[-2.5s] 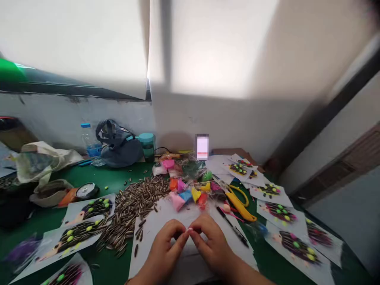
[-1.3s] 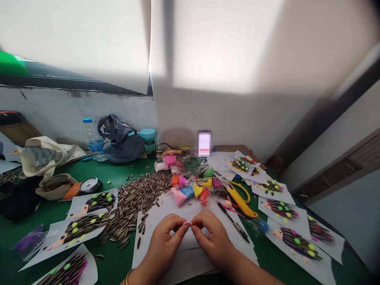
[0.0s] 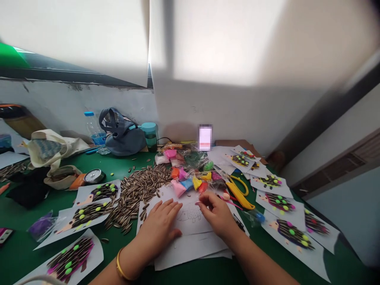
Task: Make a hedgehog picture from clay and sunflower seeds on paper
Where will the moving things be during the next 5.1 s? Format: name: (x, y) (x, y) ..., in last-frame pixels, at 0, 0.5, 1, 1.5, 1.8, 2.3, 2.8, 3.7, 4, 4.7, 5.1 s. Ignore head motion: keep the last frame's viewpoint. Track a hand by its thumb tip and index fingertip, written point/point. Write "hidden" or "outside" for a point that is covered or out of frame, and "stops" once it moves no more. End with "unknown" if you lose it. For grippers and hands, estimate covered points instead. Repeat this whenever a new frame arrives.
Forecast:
small piece of pink clay: (198, 204) (185, 216) stops
left hand: (176, 229)/(183, 206) (176, 228)/(182, 217) (176, 229)/(187, 217) (176, 231)/(186, 219) (176, 230)/(186, 217) (178, 227)/(187, 220) (180, 225)/(189, 218) stops
right hand: (199, 202)/(199, 202) (188, 215)/(188, 216) (192, 210)/(186, 211) (194, 222)/(185, 216) (196, 219)/(186, 213) (195, 222)/(185, 214) (197, 221)/(187, 217) (196, 220)/(185, 212) (196, 222)/(184, 214) (197, 220)/(186, 214) (199, 219)/(187, 211)

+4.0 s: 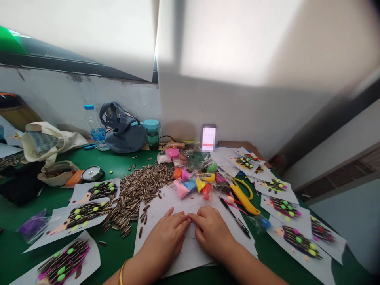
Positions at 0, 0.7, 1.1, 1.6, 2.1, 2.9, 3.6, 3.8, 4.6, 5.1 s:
right hand: (199, 225)/(187, 216) (201, 224)/(189, 216) (202, 223)/(190, 214) (203, 221)/(192, 216) (202, 223)/(192, 217) (201, 226)/(190, 219) (202, 227)/(192, 223) (202, 226)/(190, 219) stops

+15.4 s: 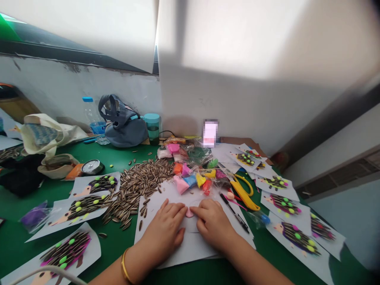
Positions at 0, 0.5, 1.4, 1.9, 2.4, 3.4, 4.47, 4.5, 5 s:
right hand: (201, 218)/(190, 212) (201, 218)/(189, 210) (202, 216)/(190, 210) (200, 220)/(188, 214) (197, 223)/(187, 216) (196, 224)/(185, 217) (199, 223)/(187, 219) (199, 223)/(187, 219) (204, 222)/(190, 217)

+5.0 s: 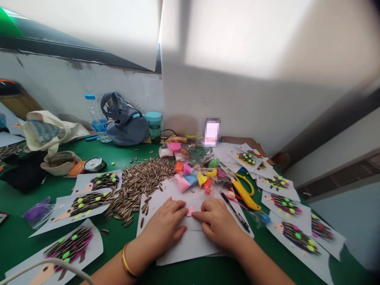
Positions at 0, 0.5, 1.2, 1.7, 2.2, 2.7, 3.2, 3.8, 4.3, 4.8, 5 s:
left hand: (181, 227)/(190, 212) (181, 226)/(191, 212) (182, 226)/(190, 211) (182, 227)/(189, 211) (183, 228)/(189, 211) (188, 213)/(187, 211) (191, 213)/(189, 208) (189, 215)/(189, 209) (186, 211)/(188, 210) (184, 215)/(186, 214) (184, 215)/(188, 213)
right hand: (205, 220)/(191, 215) (206, 220)/(192, 215) (202, 224)/(187, 218) (201, 227)/(186, 219) (204, 216)/(192, 211) (205, 213)/(200, 213) (204, 213)/(200, 212) (203, 218)/(192, 212) (202, 220)/(189, 215) (203, 220)/(189, 212) (201, 221)/(188, 212)

